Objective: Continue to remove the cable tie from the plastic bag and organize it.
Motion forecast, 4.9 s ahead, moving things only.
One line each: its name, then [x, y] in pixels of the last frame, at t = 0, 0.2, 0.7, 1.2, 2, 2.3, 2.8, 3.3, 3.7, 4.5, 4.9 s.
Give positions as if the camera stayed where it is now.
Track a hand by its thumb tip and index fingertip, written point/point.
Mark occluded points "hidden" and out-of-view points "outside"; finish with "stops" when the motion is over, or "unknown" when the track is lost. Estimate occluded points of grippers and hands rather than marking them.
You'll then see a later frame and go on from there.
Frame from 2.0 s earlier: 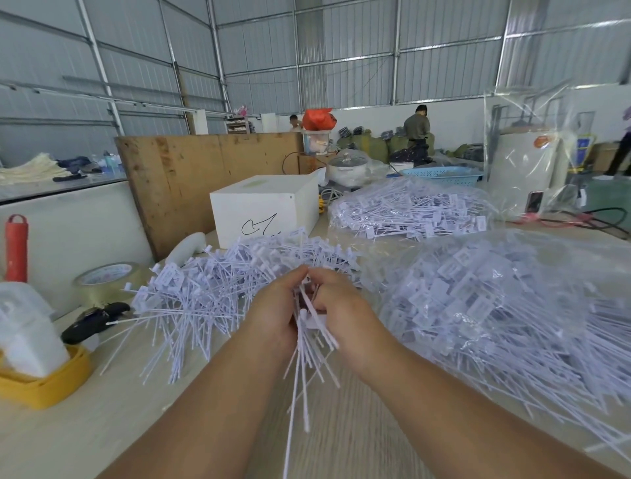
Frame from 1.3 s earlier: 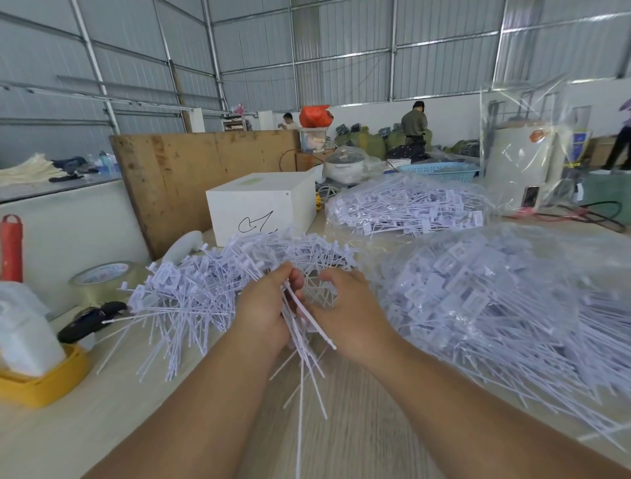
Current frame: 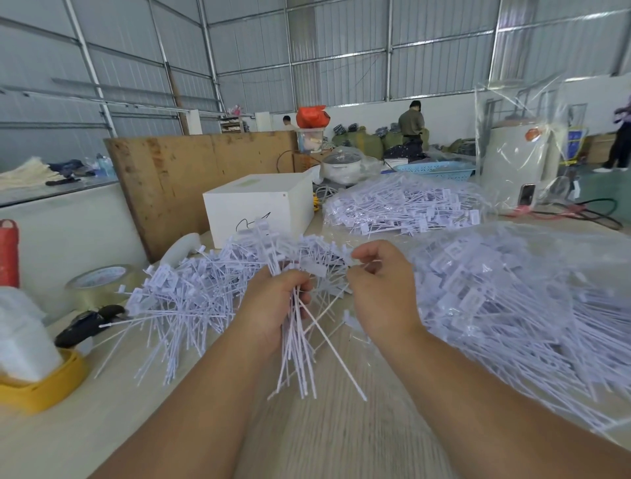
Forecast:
bunch of white cable ties: [289, 294] [301, 296] [298, 297] [303, 294] [337, 300] [338, 304] [348, 297] [336, 293] [347, 300] [343, 304] [334, 310]
left hand: [305, 278]/[305, 276] [320, 280]/[326, 267] [315, 288]/[318, 281] [321, 266]/[317, 256] [328, 251]/[329, 293] [315, 271]/[321, 293] [333, 280]/[322, 306] [298, 251]/[312, 293] [267, 259]/[275, 270] [324, 255]/[315, 309] [331, 271]/[316, 303]
right hand: [351, 269]/[349, 253] [325, 286]/[312, 262] [310, 290]/[307, 267] [298, 308]/[295, 288] [317, 301]/[316, 314] [314, 304]/[310, 313] [335, 274]/[325, 289] [307, 283]/[303, 293] [313, 284]/[317, 290] [314, 280]/[319, 305] [305, 313]/[297, 316]

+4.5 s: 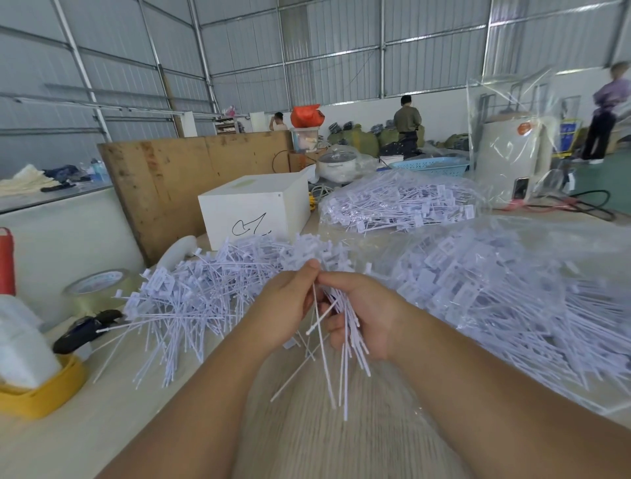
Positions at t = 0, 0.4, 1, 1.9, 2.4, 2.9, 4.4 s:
bunch of white cable ties: [338, 301] [330, 308] [347, 309] [337, 310] [339, 318] [337, 315] [352, 284]
left hand: [319, 254]/[310, 307] [326, 270]/[312, 301] [366, 278]/[345, 330] [304, 292]/[306, 296] [319, 309]/[320, 308] [293, 271]/[270, 278] [281, 280]/[280, 272]
right hand: [309, 278]/[314, 303] [301, 311]/[293, 315] [329, 297]/[318, 307] [322, 312]/[316, 307] [323, 311]/[323, 317] [330, 318]/[321, 319] [342, 281]/[360, 278]

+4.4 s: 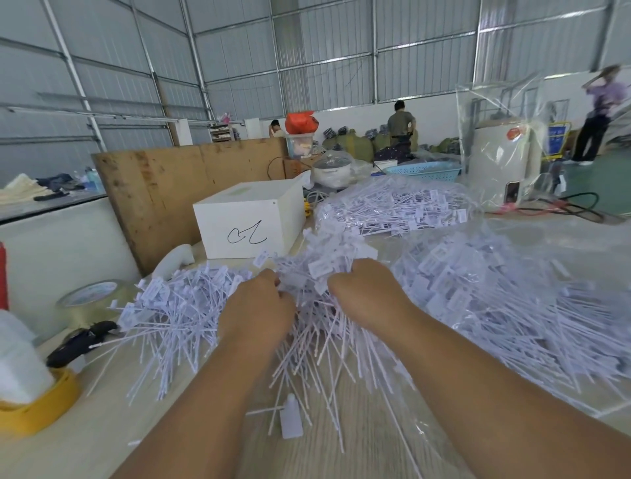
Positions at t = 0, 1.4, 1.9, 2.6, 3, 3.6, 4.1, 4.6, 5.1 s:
bunch of white cable ties: [347, 291] [334, 276] [306, 297] [275, 295] [286, 282] [291, 274] [271, 271] [276, 276] [262, 269]
left hand: [277, 288]/[276, 280] [305, 254]/[329, 264] [321, 260]/[330, 269] [287, 282]/[291, 283] [298, 273]/[291, 263] [308, 272]/[306, 260] [284, 253]/[286, 248] [307, 252]/[302, 259] [277, 244]/[274, 249]
right hand: [337, 288]/[355, 285] [326, 311]/[320, 284] [307, 314]/[279, 291] [319, 269]/[319, 275] [326, 267]/[316, 264] [335, 241]/[323, 275] [323, 301]/[325, 267] [324, 272]/[328, 286] [334, 283]/[354, 306]

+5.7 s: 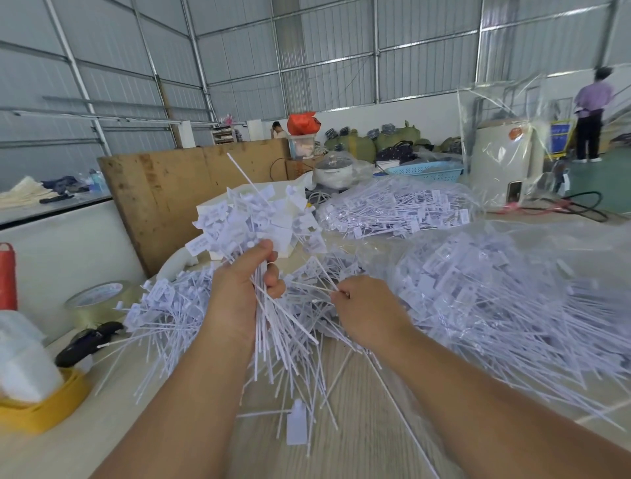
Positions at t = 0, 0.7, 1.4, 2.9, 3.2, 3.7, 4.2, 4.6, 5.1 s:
bunch of white cable ties: [258, 272] [249, 267] [249, 273] [260, 276] [270, 278] [258, 279] [238, 279] [242, 283] [272, 286]
left hand: [270, 243]/[273, 249] [261, 237]/[261, 244] [265, 242]/[258, 241] [281, 263]/[278, 263] [293, 263]/[287, 267] [275, 257]/[274, 262] [248, 250]/[244, 254] [252, 258]/[248, 260] [286, 258]/[287, 259]
right hand: [337, 290]/[347, 314] [344, 305]/[348, 318] [334, 278]/[335, 274] [350, 240]/[358, 262] [339, 253]/[334, 256] [358, 253]/[352, 259] [367, 245]/[371, 260] [391, 231]/[399, 248] [348, 270]/[360, 282]

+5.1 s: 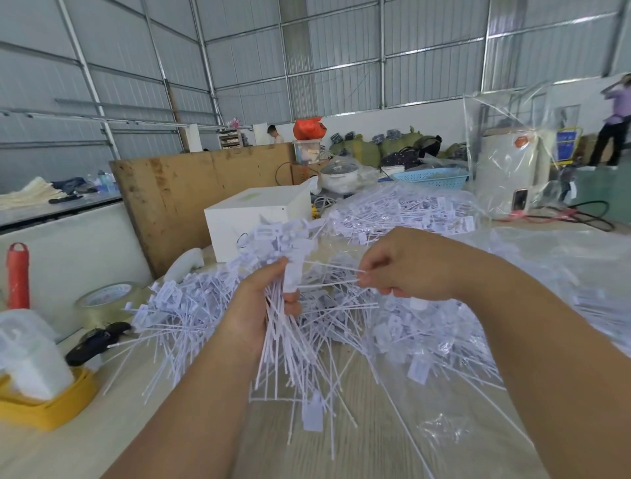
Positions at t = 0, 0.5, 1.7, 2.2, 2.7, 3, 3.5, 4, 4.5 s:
bunch of white cable ties: [278, 291] [279, 287] [279, 285] [308, 289] [315, 287] [303, 281] [361, 267] [481, 272] [486, 296]
left hand: [292, 263]/[293, 265] [294, 259]/[299, 265] [302, 264]/[300, 268] [329, 282]/[328, 273] [347, 289]/[345, 268] [316, 275]/[314, 251] [372, 273]/[392, 257] [460, 358]/[427, 268] [423, 344]/[418, 285]
right hand: [352, 277]/[364, 289] [357, 260]/[365, 274] [343, 262]/[355, 284] [352, 271]/[338, 271] [347, 285]/[340, 275] [293, 273]/[305, 263] [333, 262]/[333, 258] [447, 273]/[459, 288] [456, 312]/[464, 319]

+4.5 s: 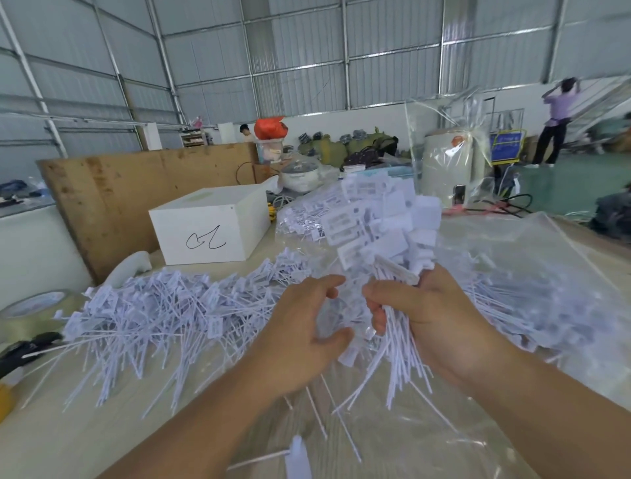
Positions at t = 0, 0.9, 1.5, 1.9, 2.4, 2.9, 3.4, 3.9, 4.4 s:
bunch of white cable ties: [389, 277] [385, 284] [358, 298] [337, 300] [356, 312] [353, 322] [362, 315] [341, 320] [358, 320]
single white cable tie with tag: [272, 455] [272, 455] [238, 471] [248, 444] [258, 397] [253, 380] [266, 366] hidden hidden
left hand: [350, 328]/[346, 273] [300, 360]/[305, 342] [302, 436]/[306, 392] [313, 422]/[310, 391] [305, 331]/[295, 343] [305, 287]/[309, 297] [299, 269]/[299, 283] [306, 260]/[325, 248] [292, 268]/[305, 270]
right hand: [365, 294]/[370, 299] [356, 295]/[364, 300] [330, 309]/[340, 313] [310, 312]/[322, 330] [332, 317]/[357, 333] [335, 328]/[348, 337] [340, 324]/[355, 327] [294, 332]/[291, 320] [331, 331]/[346, 335]

